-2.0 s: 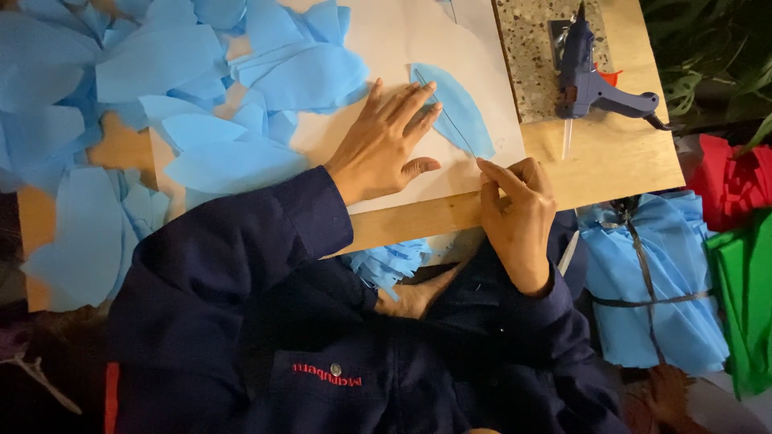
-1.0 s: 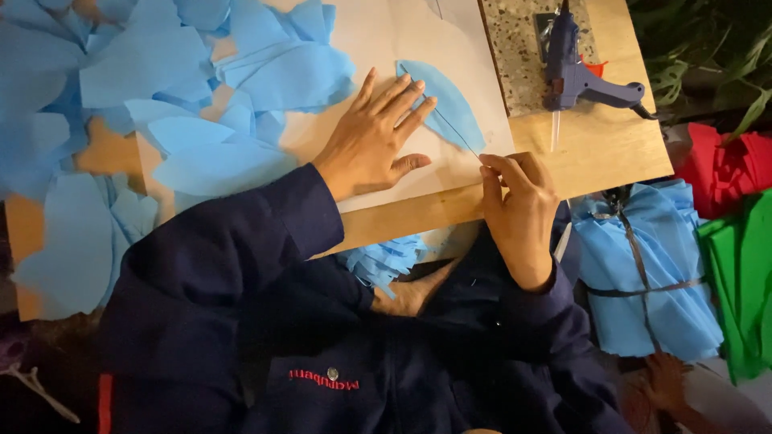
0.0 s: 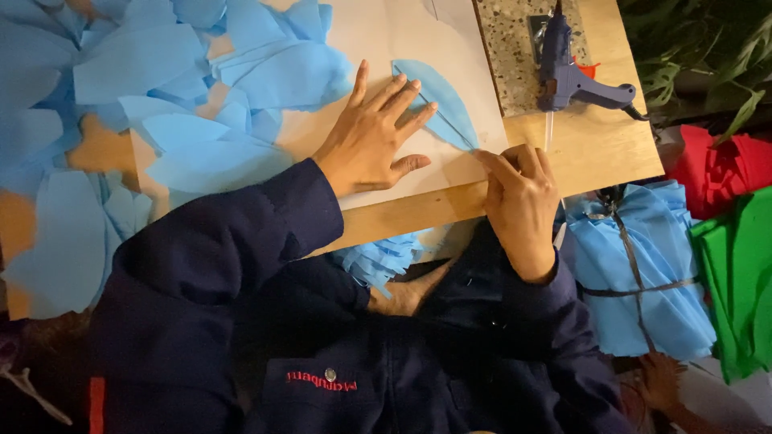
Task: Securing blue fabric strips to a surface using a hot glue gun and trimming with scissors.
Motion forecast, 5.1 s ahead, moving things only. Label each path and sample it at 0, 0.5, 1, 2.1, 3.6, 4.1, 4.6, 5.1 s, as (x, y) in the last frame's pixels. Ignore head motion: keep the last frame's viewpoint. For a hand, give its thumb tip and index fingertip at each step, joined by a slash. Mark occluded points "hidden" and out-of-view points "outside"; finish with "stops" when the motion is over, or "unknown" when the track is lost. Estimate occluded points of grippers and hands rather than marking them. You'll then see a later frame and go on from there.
dark blue hot glue gun: (560, 70) (560, 70) (560, 70) (560, 70) (564, 73) (569, 72) outside (454, 40)
right hand: (498, 167)/(477, 150) (501, 171)/(476, 153) (489, 176)/(467, 159) (487, 180)/(468, 160) (598, 111)/(593, 56) (600, 105)/(601, 66) (545, 29)/outside (461, 65)/(464, 35)

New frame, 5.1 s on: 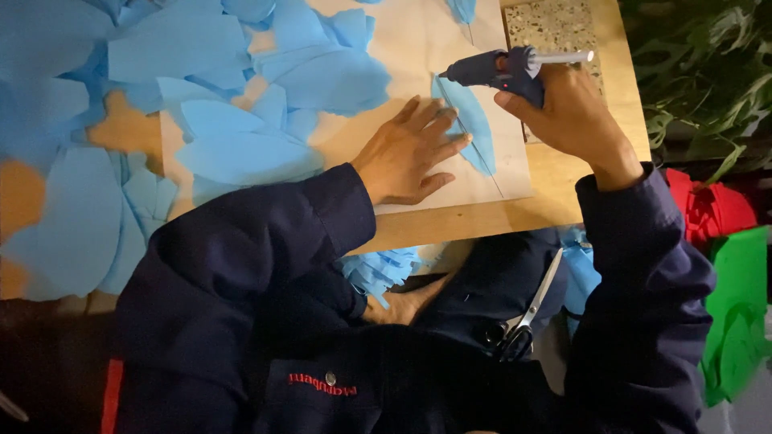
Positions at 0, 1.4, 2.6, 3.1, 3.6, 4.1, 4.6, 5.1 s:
right hand: (502, 94)/(506, 67) (494, 96)/(518, 91) (495, 98)/(522, 97) (513, 101)/(516, 71) (500, 108)/(530, 108) (503, 109)/(513, 86) (502, 108)/(504, 78) (506, 108)/(507, 77)

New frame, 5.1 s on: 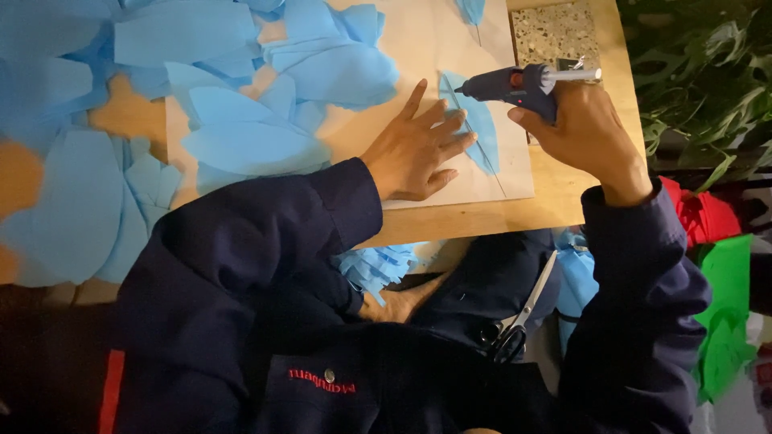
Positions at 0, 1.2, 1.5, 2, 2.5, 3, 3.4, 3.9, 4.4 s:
dark blue hot glue gun: (515, 86) (528, 102) (529, 101) (527, 102) (527, 103) (531, 104) (530, 108) (531, 145) (605, 96)
right hand: (515, 108)/(516, 78) (527, 124)/(527, 99) (530, 124)/(532, 102) (527, 126)/(533, 108) (527, 127)/(537, 111) (529, 128)/(530, 99) (529, 128)/(528, 106) (551, 155)/(560, 136) (620, 127)/(623, 88)

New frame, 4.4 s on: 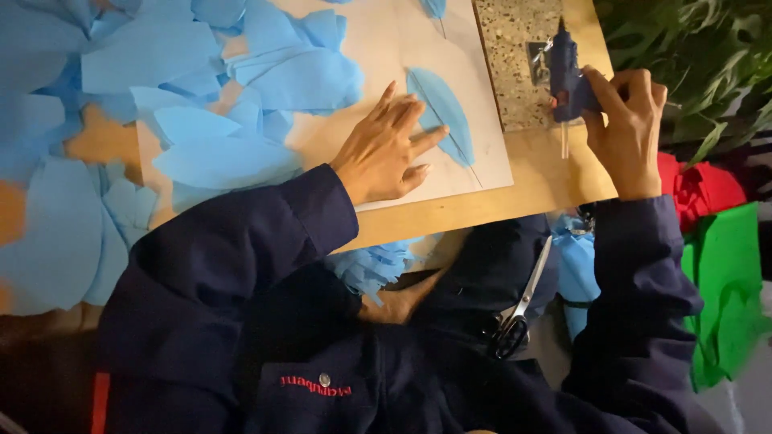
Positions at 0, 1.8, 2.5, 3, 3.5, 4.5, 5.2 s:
dark blue hot glue gun: (566, 78) hidden (557, 92) stops
narrow blue fabric strip: hidden hidden (401, 253) (433, 277) (505, 205) (437, 207) (469, 104)
right hand: (592, 107)/(589, 68) (360, 225)/(368, 232) (401, 268)/(405, 263) (431, 286)/(421, 267) (517, 237)/(505, 230) (502, 219)/(493, 220) (460, 85)/(454, 84)

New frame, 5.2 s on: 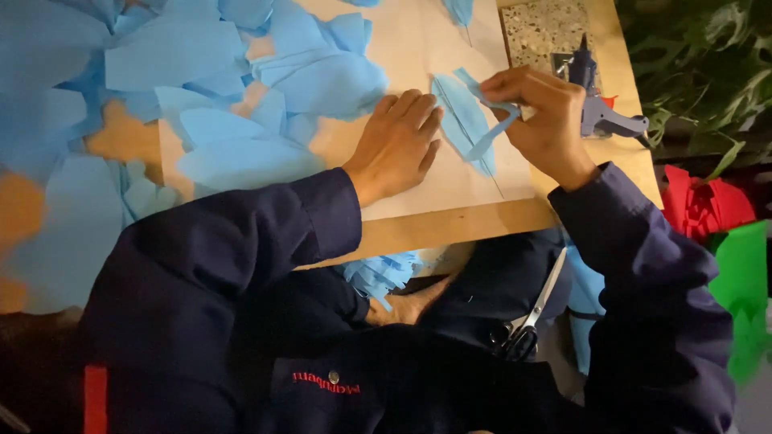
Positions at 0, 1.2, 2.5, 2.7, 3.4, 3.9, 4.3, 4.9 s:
narrow blue fabric strip: (501, 118) (470, 113) (481, 120) (487, 125) (480, 127) stops
left hand: (438, 140)/(438, 112) (434, 144)/(434, 116) (436, 145)/(438, 104) (436, 144)/(439, 103) (436, 143)/(446, 99) (439, 138)/(458, 111) (434, 131)/(459, 92) (443, 122)/(457, 108)
right hand: (491, 99)/(486, 98) (455, 103)/(454, 97) (475, 115)/(467, 111) (479, 129)/(474, 122) (491, 124)/(474, 120) (490, 127)/(470, 118) (514, 145)/(472, 121) (514, 145)/(478, 130)

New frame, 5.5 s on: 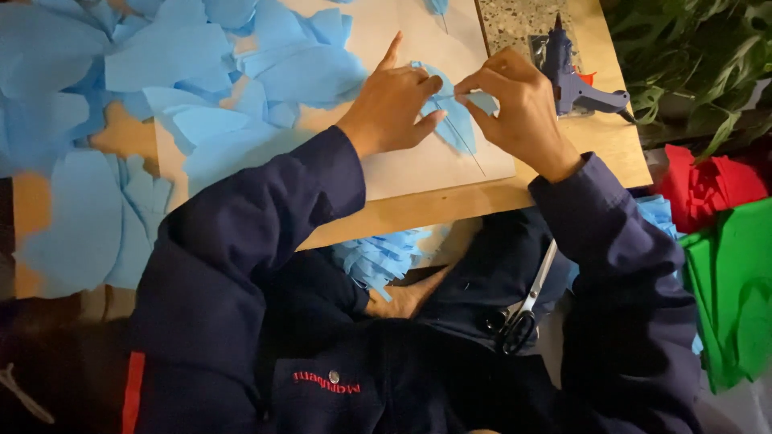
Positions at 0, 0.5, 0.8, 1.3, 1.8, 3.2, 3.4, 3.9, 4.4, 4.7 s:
dark blue hot glue gun: (562, 76) (564, 75) (565, 77) (630, 83) (524, 107) (515, 100) (515, 100) (524, 100) (526, 113) (527, 112)
narrow blue fabric strip: (461, 96) (448, 94) (432, 63) (425, 62) (422, 67) stops
left hand: (440, 110)/(433, 94) (432, 90)/(428, 95) (441, 76)/(408, 109) (442, 79)/(406, 111) (443, 84)/(405, 109) (442, 86)/(410, 109) stops
right hand: (459, 92)/(460, 91) (588, 110)/(580, 61) (591, 108)/(581, 66) (617, 115)/(633, 89) (514, 129)/(530, 102) (505, 123)/(517, 95) (505, 122)/(516, 95) (512, 121)/(526, 100) (513, 132)/(527, 106) (515, 131)/(526, 104)

